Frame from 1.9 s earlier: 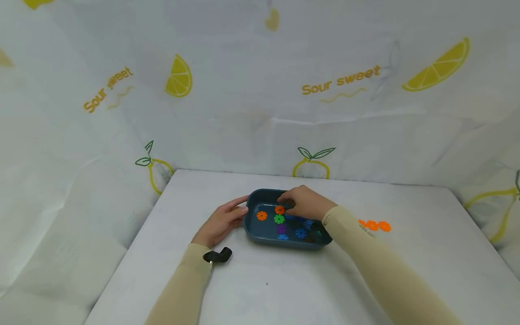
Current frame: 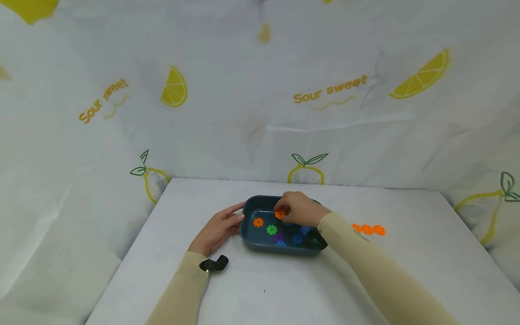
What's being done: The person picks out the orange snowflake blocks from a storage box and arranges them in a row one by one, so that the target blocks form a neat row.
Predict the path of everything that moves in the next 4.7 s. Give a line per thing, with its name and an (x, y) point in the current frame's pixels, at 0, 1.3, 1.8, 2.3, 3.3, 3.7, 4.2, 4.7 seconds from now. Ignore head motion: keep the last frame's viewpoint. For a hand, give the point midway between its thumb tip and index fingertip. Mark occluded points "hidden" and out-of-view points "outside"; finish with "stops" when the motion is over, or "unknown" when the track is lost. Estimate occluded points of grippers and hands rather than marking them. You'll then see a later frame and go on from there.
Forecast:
orange snowflake block: (279, 215) (362, 211) (386, 219) (393, 224) (394, 227) stops
right hand: (284, 217) (367, 214) (391, 221) (397, 227) (397, 230) (398, 228) (353, 200) (288, 204)

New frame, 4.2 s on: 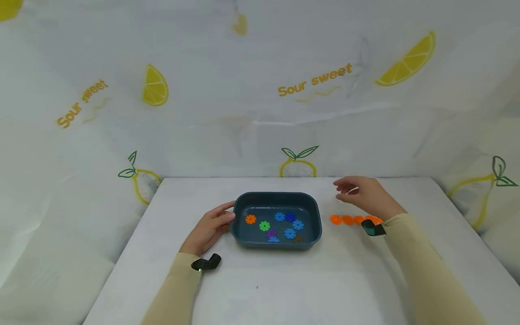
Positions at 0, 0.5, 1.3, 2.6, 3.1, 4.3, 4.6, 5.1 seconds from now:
orange snowflake block: (250, 219) (250, 219) (248, 219) (259, 208) (293, 196) (390, 212) (392, 215) (392, 216)
right hand: (342, 193) (277, 199) (253, 222) (264, 211) (301, 199) (398, 216) (401, 220) (401, 221)

